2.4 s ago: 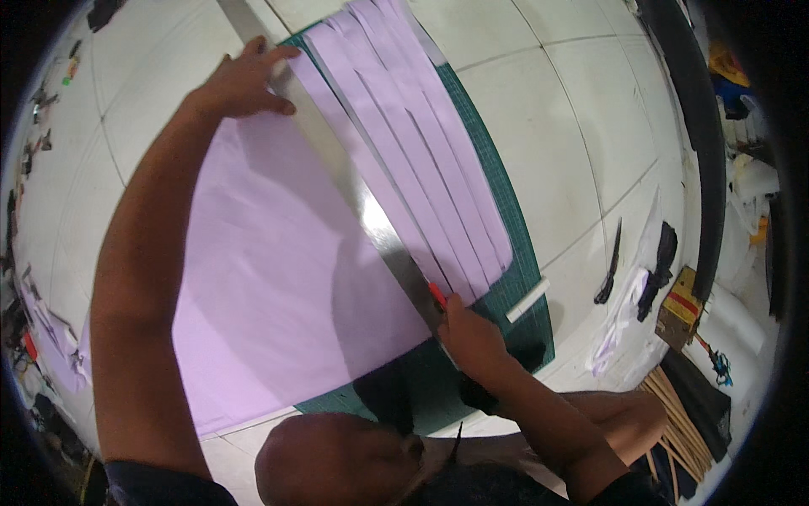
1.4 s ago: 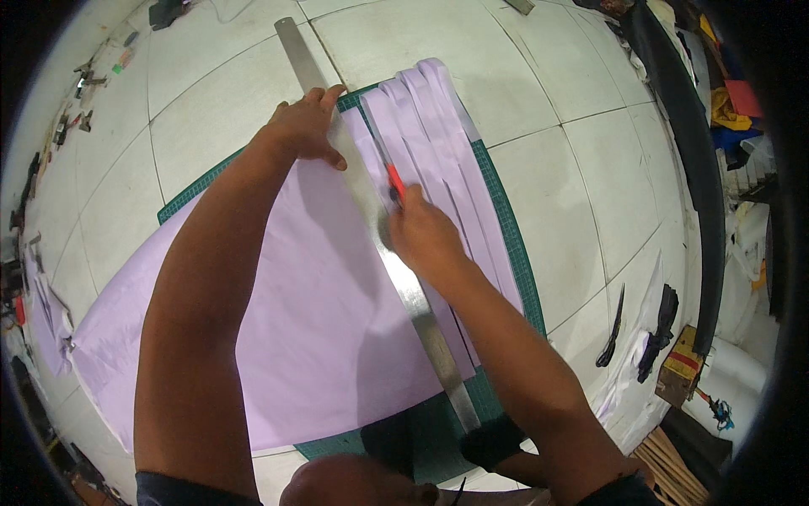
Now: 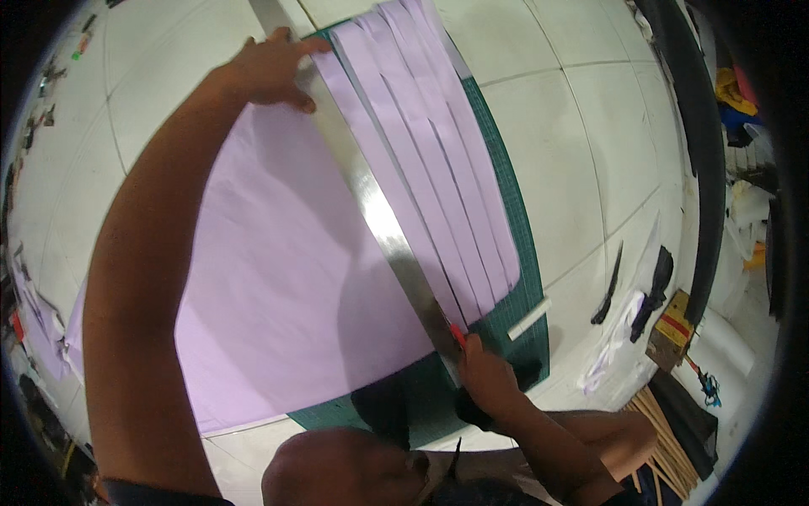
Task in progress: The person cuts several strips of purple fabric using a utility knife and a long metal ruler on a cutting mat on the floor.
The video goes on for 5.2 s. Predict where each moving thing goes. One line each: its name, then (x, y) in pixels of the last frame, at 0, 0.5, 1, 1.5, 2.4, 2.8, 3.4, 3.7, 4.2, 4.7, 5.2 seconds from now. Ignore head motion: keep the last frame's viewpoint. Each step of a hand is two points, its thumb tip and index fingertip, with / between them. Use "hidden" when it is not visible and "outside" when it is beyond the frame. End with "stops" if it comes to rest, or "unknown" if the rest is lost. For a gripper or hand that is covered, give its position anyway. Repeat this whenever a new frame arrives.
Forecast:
red utility knife: (458, 335) (492, 371) (343, 87) (319, 71) (468, 356) (499, 357) (325, 72) (318, 75) (378, 178) (483, 376) (359, 96)
long metal ruler: (367, 194) (369, 201) (356, 183) (356, 182) (369, 199) (365, 194) (355, 181) (354, 180) (363, 192) (376, 204) (356, 176)
left hand: (296, 105)/(324, 47) (291, 101)/(310, 42) (300, 111)/(306, 31) (300, 111)/(317, 37) (293, 101)/(321, 44) (295, 106)/(315, 37) (304, 111)/(300, 25) (302, 111)/(312, 34) (296, 107)/(319, 50) (300, 100)/(322, 42) (303, 110)/(304, 27)
right hand: (461, 358)/(471, 350) (490, 389)/(501, 380) (352, 130)/(367, 118) (324, 106)/(339, 93) (475, 378)/(482, 371) (497, 382)/(508, 371) (326, 113)/(343, 99) (325, 110)/(342, 97) (395, 212)/(402, 197) (492, 396)/(499, 387) (366, 139)/(380, 126)

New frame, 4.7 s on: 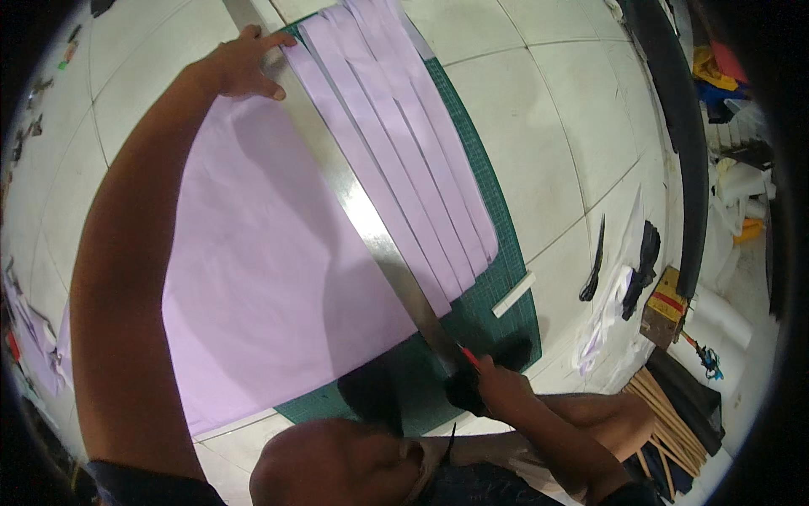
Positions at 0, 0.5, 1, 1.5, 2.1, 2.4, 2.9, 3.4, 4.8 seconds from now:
red utility knife: (470, 358) (324, 82) (284, 61) (354, 170) (484, 341) (474, 338) (471, 343) (425, 330) (598, 274)
long metal ruler: (348, 190) (320, 159) (316, 155) (331, 177) (329, 168) (325, 169) (321, 178) (355, 202) (381, 266)
purple fabric strip: hidden hidden hidden hidden (352, 163) (352, 163) (354, 179) (357, 207) (357, 207)
left hand: (269, 93)/(289, 37) (272, 102)/(271, 24) (270, 103)/(285, 36) (267, 99)/(289, 41) (270, 87)/(271, 31) (283, 57)/(270, 39) (280, 35)/(272, 28) (269, 47)/(254, 25) (326, 318)/(316, 290)
right hand: (482, 378)/(488, 369) (332, 122)/(345, 110) (294, 89)/(306, 78) (373, 208)/(380, 189) (480, 367)/(491, 358) (471, 360)/(482, 354) (467, 363)/(477, 358) (412, 353)/(437, 335) (588, 296)/(595, 280)

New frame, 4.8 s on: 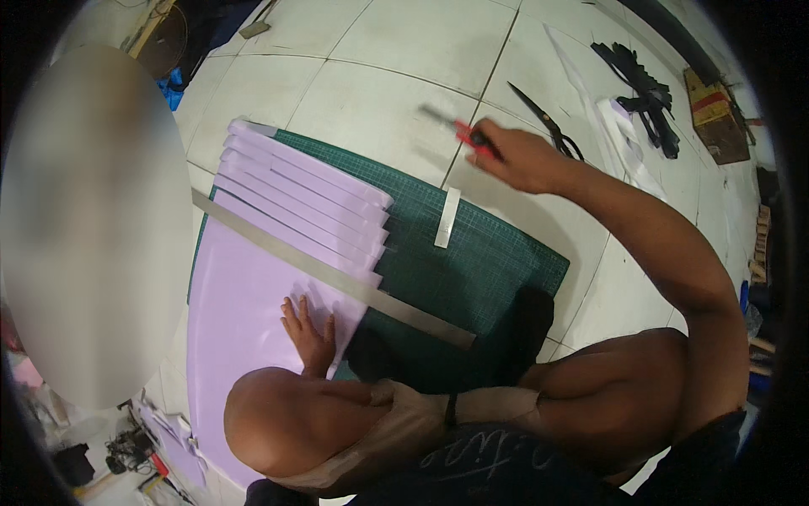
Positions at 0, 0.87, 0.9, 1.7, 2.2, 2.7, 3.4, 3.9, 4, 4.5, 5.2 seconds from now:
red utility knife: (468, 134) (396, 198) (405, 192) (419, 322) (412, 328) (408, 316) (418, 230) (374, 181) (328, 171) (218, 192) (218, 197)
long metal ruler: (310, 266) (310, 266) (310, 266) (300, 259) (300, 278) (296, 263) (283, 234) stops
large purple fabric sheet: (250, 319) (250, 319) (250, 319) (268, 329) (262, 339) (260, 335) (238, 345) (238, 345) (238, 345) (250, 324) (262, 324)
left hand: (327, 320)/(304, 301) (318, 428)/(306, 427) (322, 429)/(309, 429) (317, 405)/(303, 407) (327, 416)/(312, 416) (329, 411)/(313, 411) (263, 397)/(257, 398) (210, 317)/(201, 312) (205, 307)/(196, 301) (206, 309)/(200, 304) (208, 308)/(203, 308)
right hand: (475, 161)/(482, 141) (415, 214)/(414, 197) (423, 210)/(423, 193) (437, 333)/(435, 314) (427, 343)/(423, 325) (422, 334)/(416, 317) (425, 244)/(427, 224) (376, 191)/(376, 177) (331, 181)/(335, 170) (223, 191)/(221, 186) (224, 191)/(224, 189)

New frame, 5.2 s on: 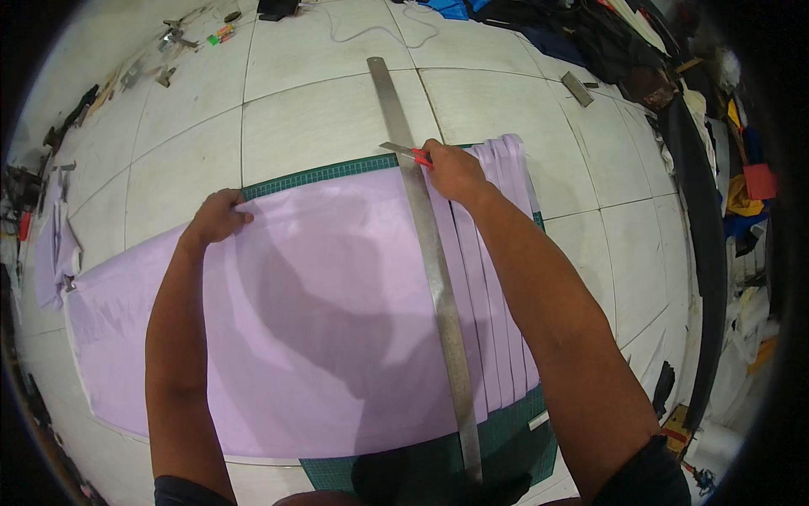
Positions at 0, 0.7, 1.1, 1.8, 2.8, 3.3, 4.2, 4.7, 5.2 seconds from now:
red utility knife: (417, 156) (431, 139) (535, 309) (425, 470) (462, 427) (460, 425) (472, 413) (467, 429) (504, 427)
long metal ruler: (434, 263) (434, 263) (434, 263) (385, 308) (426, 282) (423, 262) (417, 251) (411, 259) (423, 312)
left hand: (248, 220)/(240, 209) (250, 202)/(244, 190) (231, 195)/(226, 177) (402, 410)/(402, 372) (414, 408)/(415, 371) (419, 408)/(417, 372) (299, 227)/(270, 195) (330, 217)/(307, 178) (329, 206)/(305, 168)
right hand: (434, 164)/(431, 160) (435, 146)/(435, 135) (513, 306)/(520, 300) (426, 479)/(441, 454) (450, 441)/(473, 420) (451, 437)/(469, 417) (459, 427)/(479, 419) (451, 439)/(472, 434) (499, 444)/(509, 429)

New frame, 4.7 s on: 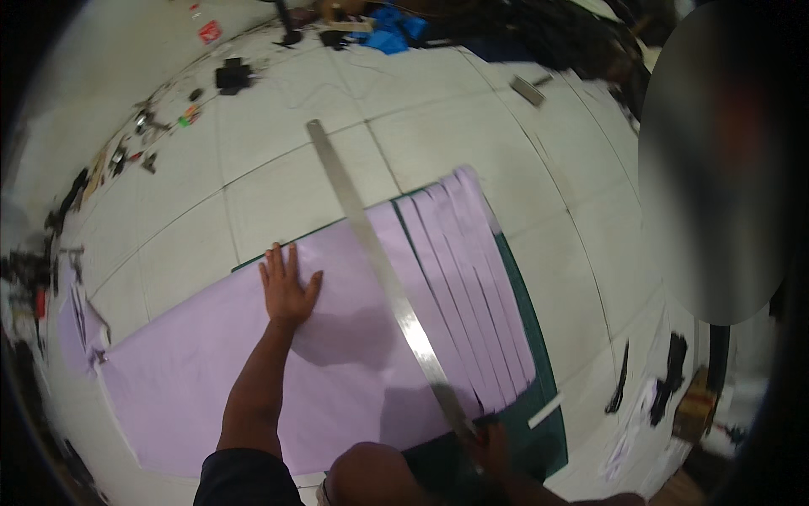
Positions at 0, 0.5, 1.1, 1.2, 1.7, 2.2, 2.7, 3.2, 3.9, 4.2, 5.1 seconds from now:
red utility knife: (475, 433) (515, 437) (594, 353) (588, 343) (556, 313) (601, 337) (627, 461) (531, 435) (577, 369) (584, 361) (587, 387)
long metal ruler: (394, 295) (409, 341) (409, 341) (409, 341) (409, 341) (409, 341) (408, 317) (396, 319) (390, 310) (396, 321) (408, 332)
left hand: (316, 274)/(290, 245) (314, 265)/(286, 238) (382, 350)/(383, 314) (386, 371)/(386, 337) (307, 410)/(293, 381) (267, 351)/(254, 321) (376, 240)/(353, 212) (365, 243)/(347, 215) (360, 251)/(342, 222) (356, 245)/(339, 217) (355, 244)/(351, 196)
right hand: (462, 443)/(481, 437) (501, 443)/(510, 428) (575, 345)/(582, 335) (567, 338)/(575, 328) (540, 309)/(549, 299) (594, 337)/(604, 324) (617, 468)/(632, 457) (513, 444)/(526, 439) (560, 386)/(572, 389) (571, 376)/(584, 379) (455, 441)/(481, 430)

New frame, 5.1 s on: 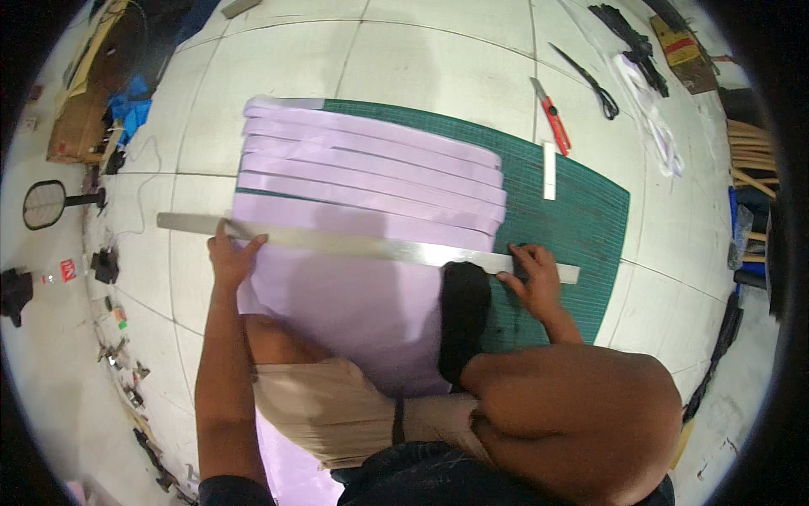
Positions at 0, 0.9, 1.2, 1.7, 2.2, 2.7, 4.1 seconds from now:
long metal ruler: (360, 247) (354, 237) (362, 230) (358, 241) (366, 245) stops
small white rectangular template: (549, 171) (549, 171) (549, 171) (540, 166) (539, 184) (497, 225) (503, 221)
left hand: (258, 244)/(221, 224) (258, 236)/(217, 216) (264, 232)/(223, 213) (256, 240)/(216, 218) (250, 242)/(213, 220) (251, 240)/(212, 219) (235, 195)/(229, 192)
right hand: (501, 279)/(511, 246) (500, 277)/(507, 250) (505, 272)/(513, 247) (525, 205)/(532, 192) (536, 169)/(546, 160) (503, 211)/(503, 198) (475, 235)/(496, 225)

